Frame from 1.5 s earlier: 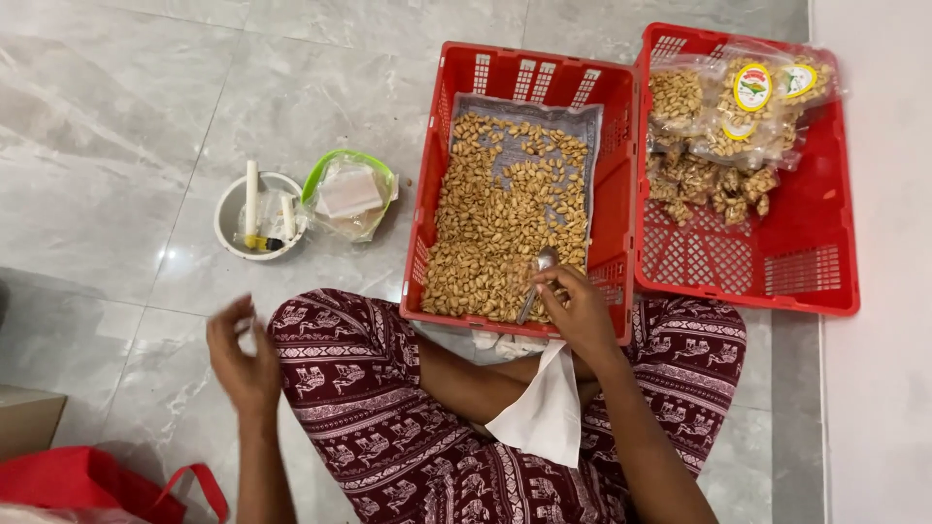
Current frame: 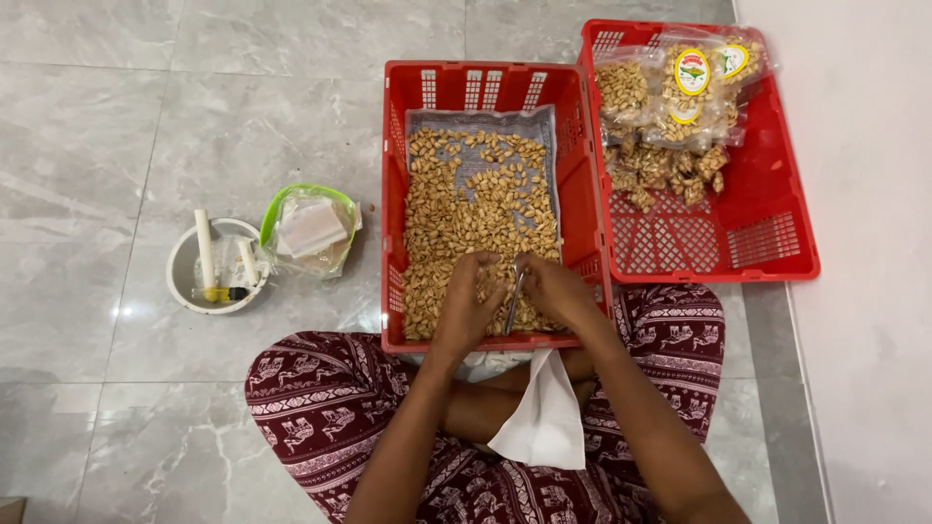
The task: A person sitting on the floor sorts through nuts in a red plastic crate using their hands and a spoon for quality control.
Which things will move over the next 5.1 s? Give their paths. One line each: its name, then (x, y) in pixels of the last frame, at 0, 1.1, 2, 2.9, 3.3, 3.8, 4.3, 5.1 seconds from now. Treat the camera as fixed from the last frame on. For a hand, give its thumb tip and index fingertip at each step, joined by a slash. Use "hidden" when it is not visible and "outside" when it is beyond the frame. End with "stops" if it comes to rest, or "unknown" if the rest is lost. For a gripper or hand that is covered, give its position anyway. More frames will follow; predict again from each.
metal spoon: (515, 295) (515, 295) (515, 295) (515, 295) (525, 279) (521, 277) (517, 274) (555, 250)
left hand: (505, 285)/(497, 259) (514, 294)/(505, 269) (513, 286)/(505, 276) (515, 288)/(507, 278) (517, 283)/(508, 272) (512, 287)/(490, 245) (509, 285)/(484, 242) (507, 286)/(479, 239)
right hand: (529, 283)/(513, 266) (518, 269)/(511, 278) (524, 272)/(513, 276) (527, 284)/(512, 277) (512, 312)/(508, 296) (524, 286)/(519, 265) (537, 283)/(524, 276) (574, 274)/(568, 257)

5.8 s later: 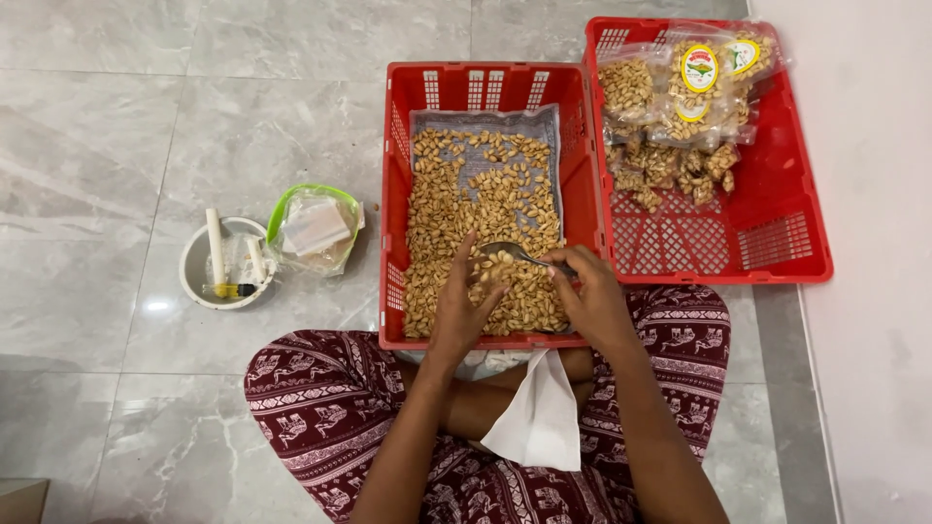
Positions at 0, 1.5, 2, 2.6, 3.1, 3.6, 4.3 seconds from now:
metal spoon: (523, 256) (500, 237) (513, 221) (521, 309) (559, 248) (535, 253) (539, 249)
left hand: (507, 288)/(470, 230) (514, 302)/(508, 259) (515, 299)/(508, 257) (508, 285)/(496, 245) (506, 287)/(494, 250) (508, 288)/(494, 249) (501, 289)/(490, 256)
right hand: (554, 271)/(541, 261) (513, 266)/(510, 265) (538, 255)/(528, 240) (536, 314)/(518, 307) (581, 275)/(564, 258) (567, 279)/(549, 262) (567, 278)/(552, 264)

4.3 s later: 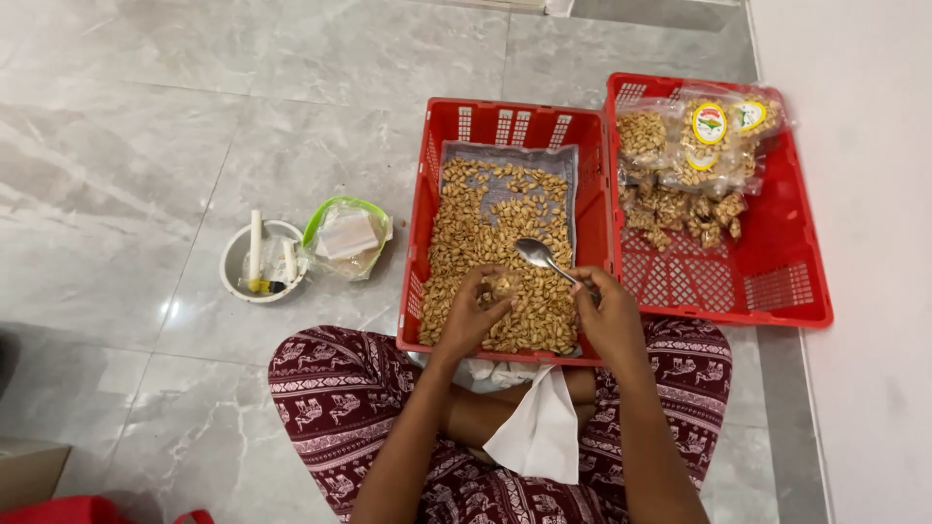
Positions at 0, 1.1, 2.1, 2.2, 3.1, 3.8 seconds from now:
metal spoon: (552, 263) (562, 272) (537, 267) (537, 266) (544, 326) (548, 323)
left hand: (514, 301)/(506, 270) (513, 293)/(503, 265) (515, 296)/(505, 267) (517, 296)/(504, 267) (520, 298)/(504, 286) (525, 298)/(522, 280)
right hand: (576, 293)/(563, 279) (583, 298)/(567, 281) (567, 291)/(552, 278) (568, 290)/(553, 278) (575, 340)/(556, 337) (576, 343)/(558, 335)

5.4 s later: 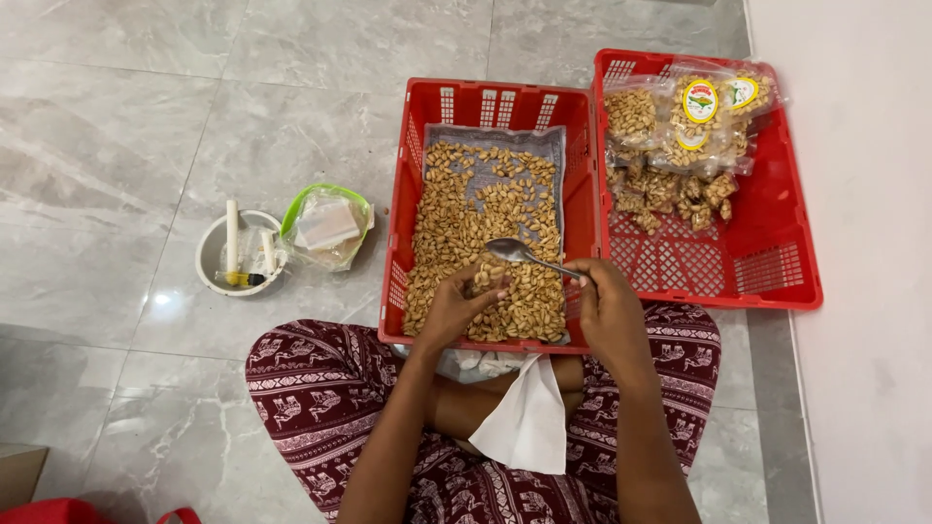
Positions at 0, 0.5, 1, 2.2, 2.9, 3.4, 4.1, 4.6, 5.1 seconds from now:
metal spoon: (532, 259) (551, 312) (538, 319) (519, 306) stops
right hand: (587, 281)/(564, 270) (577, 321)/(566, 322) (581, 331)/(574, 333) (503, 291)/(509, 278) (508, 282)/(512, 274) (502, 295)/(511, 270) (509, 280)/(503, 273) stops

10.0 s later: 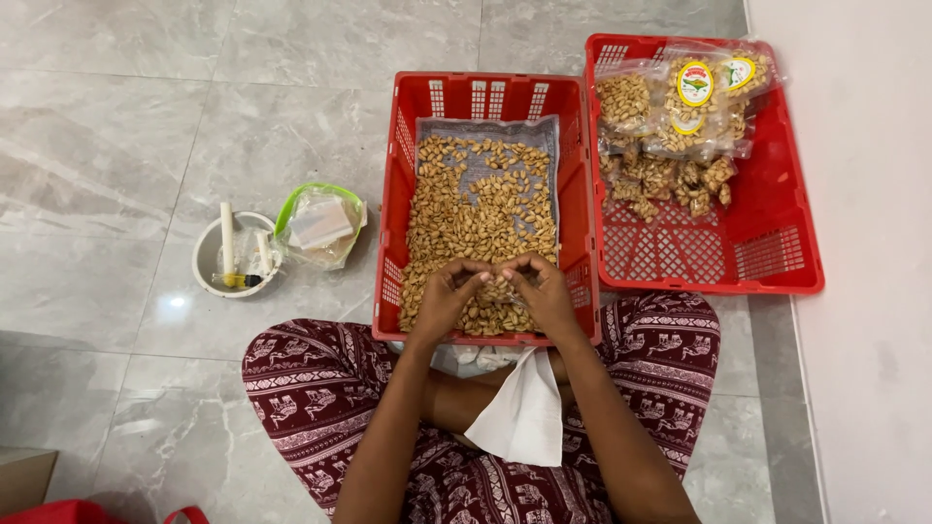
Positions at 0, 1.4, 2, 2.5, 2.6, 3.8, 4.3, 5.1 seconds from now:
right hand: (501, 270)/(502, 267) (487, 285)/(491, 270) (486, 293)/(492, 268) (494, 279)/(497, 268) (494, 278)/(496, 267) (496, 282)/(500, 269) (495, 284)/(502, 269) (492, 277)/(495, 265)

